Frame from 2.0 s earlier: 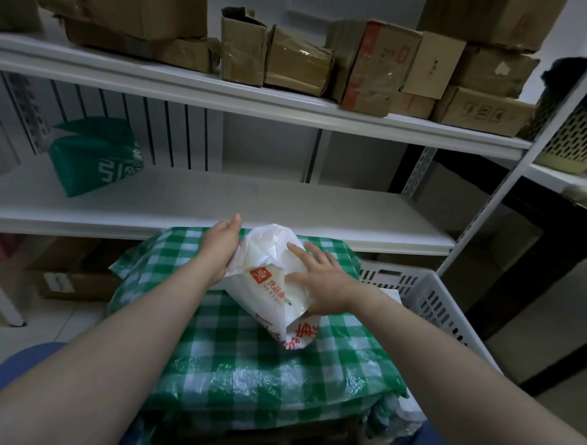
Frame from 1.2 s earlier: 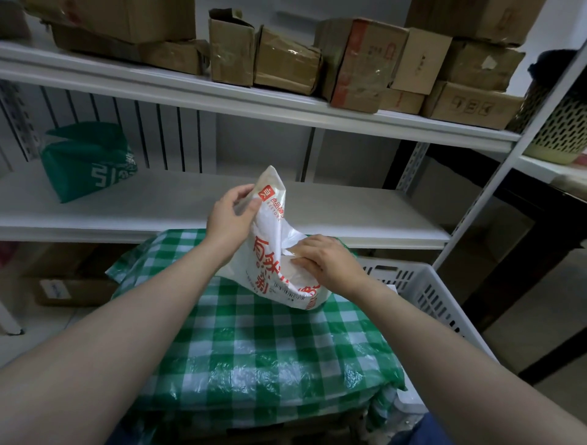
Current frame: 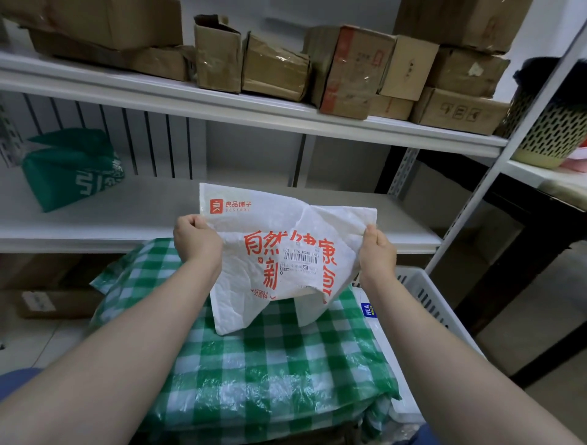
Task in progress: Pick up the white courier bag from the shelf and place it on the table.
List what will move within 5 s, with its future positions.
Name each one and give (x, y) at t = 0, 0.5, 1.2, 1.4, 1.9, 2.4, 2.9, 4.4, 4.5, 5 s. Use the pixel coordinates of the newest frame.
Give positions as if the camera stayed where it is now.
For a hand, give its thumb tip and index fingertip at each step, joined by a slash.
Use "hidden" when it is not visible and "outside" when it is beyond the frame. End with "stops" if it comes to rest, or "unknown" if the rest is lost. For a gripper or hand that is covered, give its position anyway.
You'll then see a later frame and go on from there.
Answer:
white courier bag with red print: (286, 250) (300, 233) (278, 254) (269, 257) (268, 260) (263, 266) (266, 263) (261, 296) stops
left hand: (190, 223)/(200, 221) (211, 233)/(216, 251) (208, 263)/(208, 275) (206, 272)/(205, 288) (198, 307)/(199, 300) (205, 281)/(198, 299) (176, 258)/(175, 277) (262, 290)/(250, 267) stops
right hand: (371, 225)/(355, 230) (389, 234)/(378, 241) (322, 280)/(313, 278) (328, 288)/(322, 280) (332, 259)/(328, 278) (330, 260)/(325, 272) (351, 264)/(355, 280) (272, 291)/(285, 270) (273, 293)/(284, 272) (271, 293)/(283, 276)

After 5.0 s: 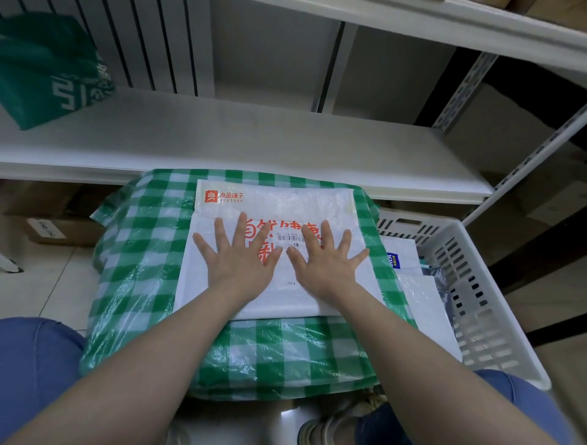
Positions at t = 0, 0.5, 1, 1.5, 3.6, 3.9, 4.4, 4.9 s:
white courier bag with red print: (278, 248) (269, 206) (281, 220) (311, 256) (482, 310) (490, 313) (426, 260) (426, 260)
left hand: (279, 244)/(265, 217) (275, 219)/(261, 196) (273, 220)/(262, 200) (288, 248)/(273, 220) (368, 259)/(353, 234) (367, 256)/(353, 230) (242, 208)/(238, 209) (85, 143)/(37, 128)
right hand: (291, 245)/(305, 224) (283, 218)/(298, 199) (284, 220)/(297, 203) (299, 243)/(315, 222) (443, 325)/(448, 332) (427, 298)/(423, 299) (290, 213)/(285, 207) (136, 159)/(152, 149)

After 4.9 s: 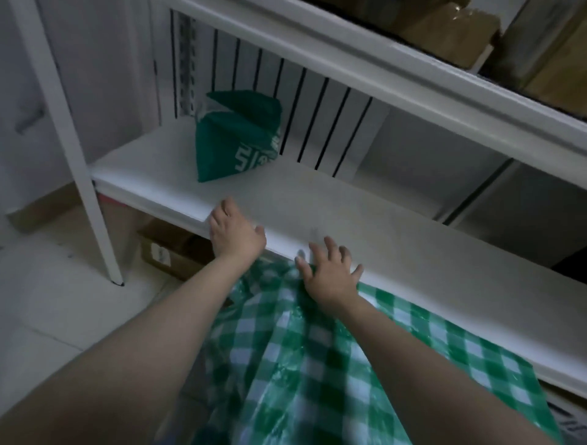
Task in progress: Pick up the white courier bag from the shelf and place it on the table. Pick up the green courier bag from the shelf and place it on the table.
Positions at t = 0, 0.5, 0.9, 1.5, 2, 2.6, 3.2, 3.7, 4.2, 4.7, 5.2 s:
green courier bag: (238, 134) (249, 131) (251, 130) (251, 130) (319, 165) (415, 279) (509, 331) (471, 309) (503, 348) (581, 408) outside
left hand: (258, 223)/(225, 198) (241, 166)/(226, 161) (249, 178)/(217, 164) (246, 175)/(237, 158) (271, 192)/(271, 188) (389, 361)/(408, 366) (465, 322)/(445, 274) (435, 288)/(392, 251) (470, 292)/(477, 263) (476, 262)/(459, 268) (507, 246)/(498, 280)
right hand: (299, 255)/(310, 243) (287, 248)/(296, 246) (285, 243)/(294, 247) (276, 225)/(298, 228) (289, 229)/(315, 217) (467, 294)/(447, 292) (521, 349)/(498, 358) (513, 317)/(526, 307) (547, 373)/(556, 322) outside outside

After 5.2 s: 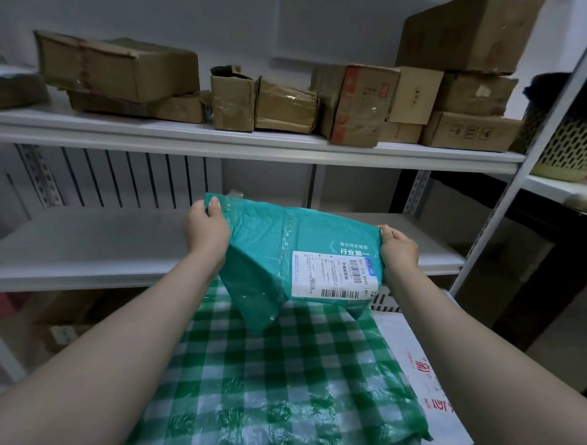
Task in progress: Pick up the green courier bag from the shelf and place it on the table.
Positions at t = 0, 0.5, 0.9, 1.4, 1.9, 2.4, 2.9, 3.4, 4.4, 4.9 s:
green courier bag: (292, 257) (281, 278) (290, 278) (293, 279) (303, 272) (289, 310) (270, 302) (286, 278) (287, 284) (305, 306)
left hand: (207, 197)/(216, 214) (205, 253)/(201, 275) (273, 257)/(221, 273) (261, 277)/(249, 286) (229, 281)/(227, 296) (209, 325)/(195, 316) (259, 293)/(239, 279) (275, 301)/(281, 311) (254, 314)/(255, 315) (229, 267)/(215, 262)
right hand: (382, 228)/(369, 229) (343, 305)/(351, 292) (305, 301)/(295, 297) (359, 293)/(353, 305) (385, 281)/(378, 281) (366, 261)/(363, 254) (342, 293)/(356, 285) (340, 292)/(334, 294) (333, 297)/(328, 307) (355, 315)/(349, 309)

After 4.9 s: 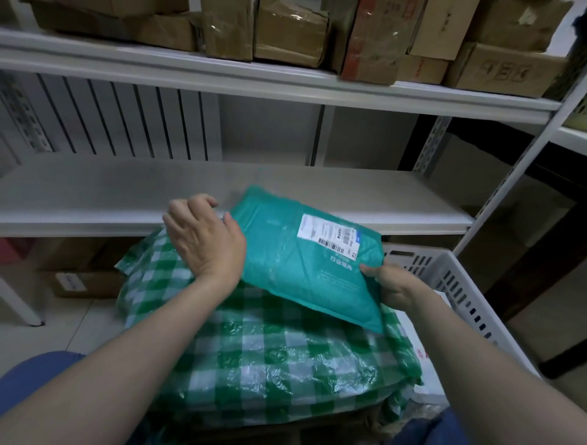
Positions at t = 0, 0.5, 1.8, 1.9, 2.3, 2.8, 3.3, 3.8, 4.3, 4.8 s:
green courier bag: (305, 257) (282, 289) (273, 293) (274, 293) (274, 294) (275, 295) (276, 295) (277, 296) (279, 293) (277, 298)
left hand: (224, 213)/(209, 207) (283, 265)/(268, 239) (281, 272)/(267, 246) (281, 273)/(267, 247) (280, 275)/(266, 248) (281, 277)/(266, 251) (280, 279)/(266, 255) (280, 279)/(266, 256) (281, 286)/(267, 261) (269, 271)/(254, 250)
right hand: (357, 269)/(351, 263) (298, 259)/(308, 235) (292, 270)/(302, 247) (291, 270)/(302, 247) (290, 272)/(301, 249) (290, 275)/(301, 251) (289, 276)/(300, 255) (289, 278)/(300, 257) (282, 282)/(294, 259) (283, 265)/(295, 247)

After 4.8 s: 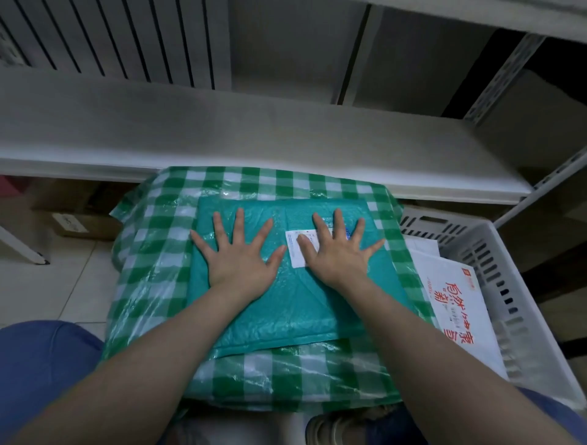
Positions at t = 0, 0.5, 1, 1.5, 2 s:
green courier bag: (292, 273) (292, 271) (303, 266) (463, 259) (472, 319)
left hand: (284, 243)/(267, 214) (261, 248)/(237, 219) (294, 235)/(266, 210) (396, 259)/(375, 228) (408, 278)/(390, 248)
right hand: (301, 235)/(317, 212) (346, 241)/(376, 226) (389, 246)/(386, 237) (516, 310)/(515, 306) (496, 356)/(502, 366)

